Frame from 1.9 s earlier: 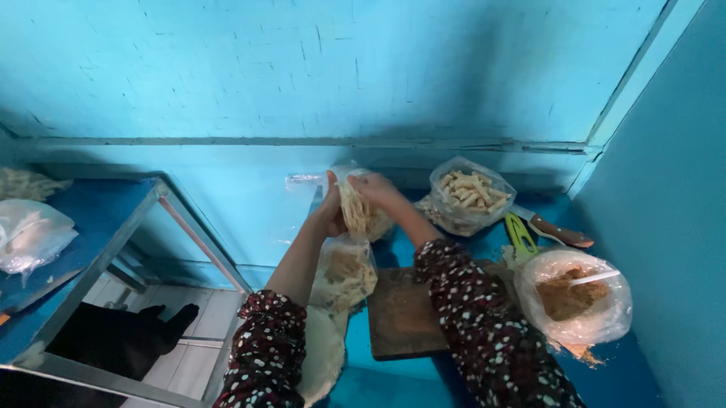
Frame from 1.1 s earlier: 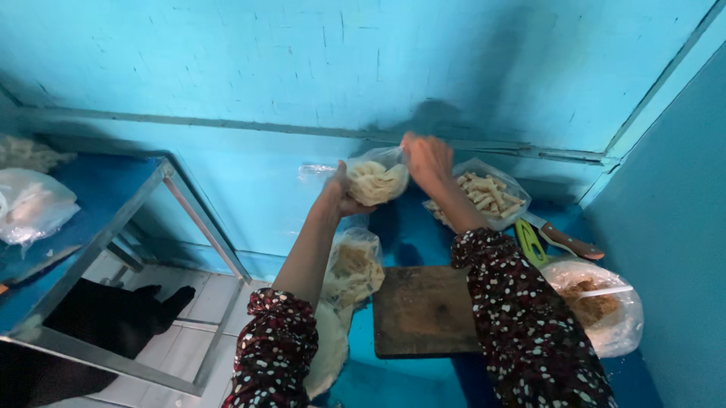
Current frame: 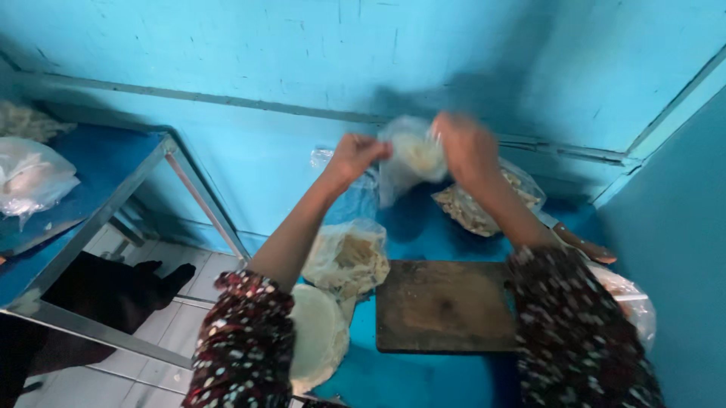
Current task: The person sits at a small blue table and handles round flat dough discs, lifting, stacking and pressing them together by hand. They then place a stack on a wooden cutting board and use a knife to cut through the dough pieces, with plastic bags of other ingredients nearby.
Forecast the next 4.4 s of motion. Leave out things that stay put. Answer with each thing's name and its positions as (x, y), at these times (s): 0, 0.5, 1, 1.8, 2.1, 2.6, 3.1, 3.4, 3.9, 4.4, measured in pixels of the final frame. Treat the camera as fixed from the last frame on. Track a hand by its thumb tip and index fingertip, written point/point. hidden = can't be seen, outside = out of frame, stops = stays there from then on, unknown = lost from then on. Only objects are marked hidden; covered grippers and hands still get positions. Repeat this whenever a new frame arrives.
clear plastic bag of round dough discs: (412, 156) (414, 192) stops
large stack of round dough discs: (314, 338) (314, 338) (314, 338) (433, 219) (423, 256) (407, 263) (294, 344) (298, 330) (313, 352) (557, 291)
left hand: (394, 139)/(396, 148) (348, 179)/(331, 188) (272, 312)/(271, 318) (345, 260)/(374, 273) (416, 229)/(447, 251) (375, 264)/(387, 250) (278, 317)/(295, 310) (287, 300)/(295, 294) (303, 333)/(321, 315) (403, 374)/(407, 326)
right hand: (441, 133)/(439, 130) (421, 225)/(397, 218) (372, 278)/(352, 257) (457, 226)/(460, 214) (446, 288)/(436, 267) (505, 295)/(505, 281) (388, 338)/(381, 319) (364, 345)/(366, 331) (323, 349)/(319, 293) (546, 280)/(565, 250)

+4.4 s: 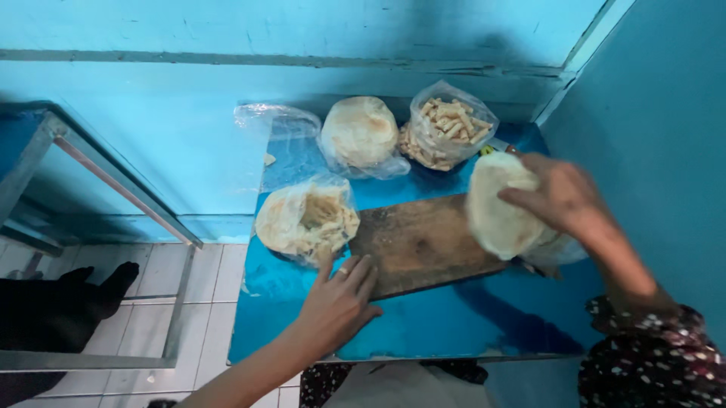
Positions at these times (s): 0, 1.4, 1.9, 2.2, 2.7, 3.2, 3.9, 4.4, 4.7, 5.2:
large stack of round dough discs: (506, 206) (532, 254) (481, 275) (294, 306) (292, 312) (292, 312) (292, 312) (292, 312) (285, 304) (297, 312)
left hand: (377, 315)/(372, 270) (324, 272)/(322, 254) (228, 300)/(226, 281) (215, 305)/(213, 289) (309, 182)/(300, 162) (318, 148)/(321, 118) (329, 151)/(333, 129) (218, 238)/(185, 197) (213, 334)/(207, 321) (277, 325)/(239, 308)
right hand: (495, 198)/(509, 166) (540, 265)/(537, 217) (463, 282)/(458, 251) (306, 291)/(308, 252) (380, 182)/(372, 148) (379, 110)/(380, 105) (370, 159)/(349, 115) (327, 334)/(305, 318) (309, 322)/(306, 309) (311, 265)/(305, 266)

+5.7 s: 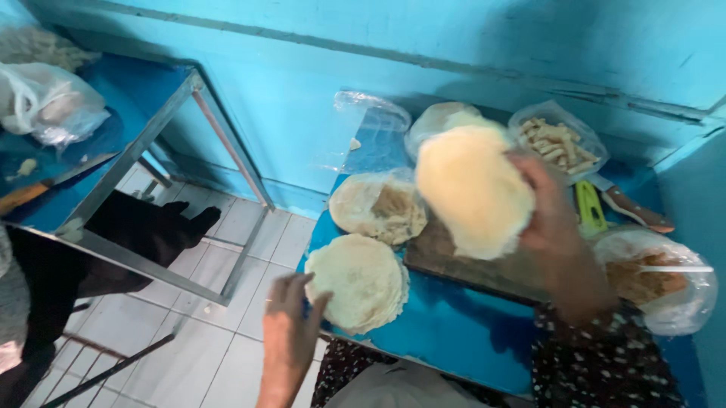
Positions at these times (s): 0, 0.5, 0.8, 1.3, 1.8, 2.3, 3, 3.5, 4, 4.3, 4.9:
clear plastic bag of round dough discs: (440, 120) (440, 120) (440, 120) (472, 124) (473, 128) (462, 138) stops
large stack of round dough discs: (356, 283) (356, 283) (356, 283) (356, 283) (356, 283) (356, 283) (356, 283) (356, 283) (356, 283) (351, 279) (376, 261)
small stack of round dough discs: (474, 189) (438, 276) (463, 249) (481, 161) hidden hidden hidden hidden hidden hidden hidden
clear plastic bag of dough scraps: (378, 206) (378, 206) (378, 206) (378, 206) (378, 206) (388, 209) (389, 198) (384, 193) stops
left hand: (327, 294)/(309, 273) (433, 272)/(443, 259) (471, 226)/(464, 231) (453, 123)/(456, 122) (465, 131)/(461, 114) (375, 204)/(344, 200) (366, 191)/(358, 196) (352, 307)/(341, 265) (297, 276)/(290, 262) (279, 292)/(272, 278) (324, 302)/(339, 296)
right hand: (512, 161)/(490, 156) (480, 263)/(490, 226) (485, 256)/(473, 231) (486, 152)/(487, 140) (459, 131)/(477, 106) (451, 199)/(457, 198) (414, 179)/(419, 182) (473, 297)/(454, 245) (378, 334)/(364, 313) (379, 301)/(371, 291) (388, 219)/(377, 212)

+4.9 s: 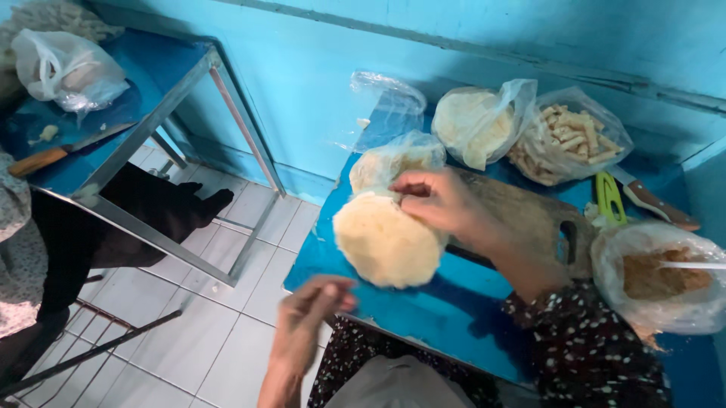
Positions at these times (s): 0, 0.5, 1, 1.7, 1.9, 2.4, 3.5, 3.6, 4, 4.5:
large stack of round dough discs: (388, 240) (383, 255) (389, 259) (392, 266) (387, 265) (411, 265) (393, 256) (393, 255) (383, 261) (371, 287)
left hand: (332, 285)/(348, 281) (351, 265)/(383, 258) (372, 285)/(388, 273) (388, 303)/(381, 279) (381, 299)/(373, 276) (313, 273)/(309, 258) (303, 283)/(300, 270) (306, 283)/(304, 270) (313, 286)/(309, 268) (271, 292)/(271, 287)
right hand: (401, 205)/(391, 198) (424, 259)/(417, 239) (403, 279)/(402, 272) (402, 283)/(403, 267) (392, 299)/(391, 260) (428, 258)/(418, 236) (406, 301)/(403, 288) (412, 302)/(402, 288) (398, 245)/(393, 238) (403, 274)/(394, 264)

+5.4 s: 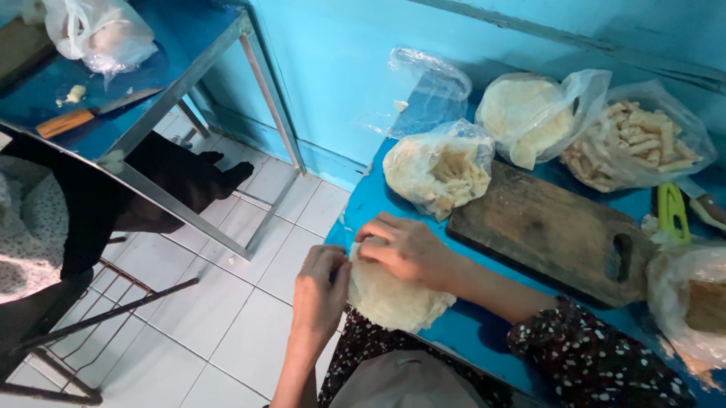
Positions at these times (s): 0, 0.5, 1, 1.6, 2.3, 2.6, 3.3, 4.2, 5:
single thin dough disc: hidden (391, 269) (394, 261) (392, 265) (393, 274) (396, 265) (413, 271) stops
left hand: (348, 264)/(344, 259) (372, 272)/(374, 267) (397, 288)/(378, 272) (395, 283)/(372, 264) (387, 279)/(359, 257) (399, 279)/(368, 251) (407, 269)/(384, 241) (399, 257)/(381, 223) (395, 268)/(397, 240)
right hand: (369, 260)/(363, 253) (412, 253)/(411, 243) (410, 276)/(404, 270) (405, 292)/(405, 279) (407, 286)/(408, 277) (405, 290)/(409, 273) (435, 260)/(433, 255) (454, 273)/(450, 271) (458, 276)/(454, 270)

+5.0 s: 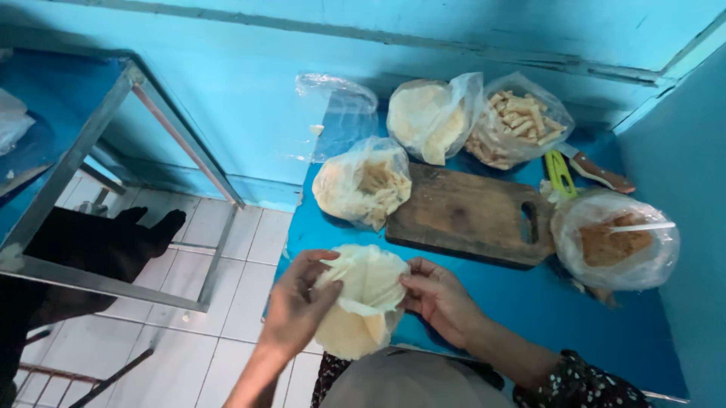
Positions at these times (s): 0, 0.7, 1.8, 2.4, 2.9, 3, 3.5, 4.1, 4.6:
single thin dough disc: (363, 283) (354, 286) (391, 316) (594, 327) (499, 233) (484, 230) (459, 240) (449, 227) (452, 219)
left hand: (341, 284)/(337, 256) (312, 262)/(303, 234) (329, 273)/(316, 253) (322, 262)/(313, 237) (471, 225)/(470, 212) (464, 220)/(459, 224) (443, 219)/(437, 206) (419, 198)/(424, 185) (413, 189)/(422, 174)
right hand: (403, 272)/(398, 267) (406, 278)/(406, 279) (451, 343)/(443, 336) (564, 276)/(550, 262) (510, 220)/(498, 200) (515, 218)/(501, 201) (470, 208)/(476, 208) (468, 200)/(474, 194) (478, 191)/(479, 184)

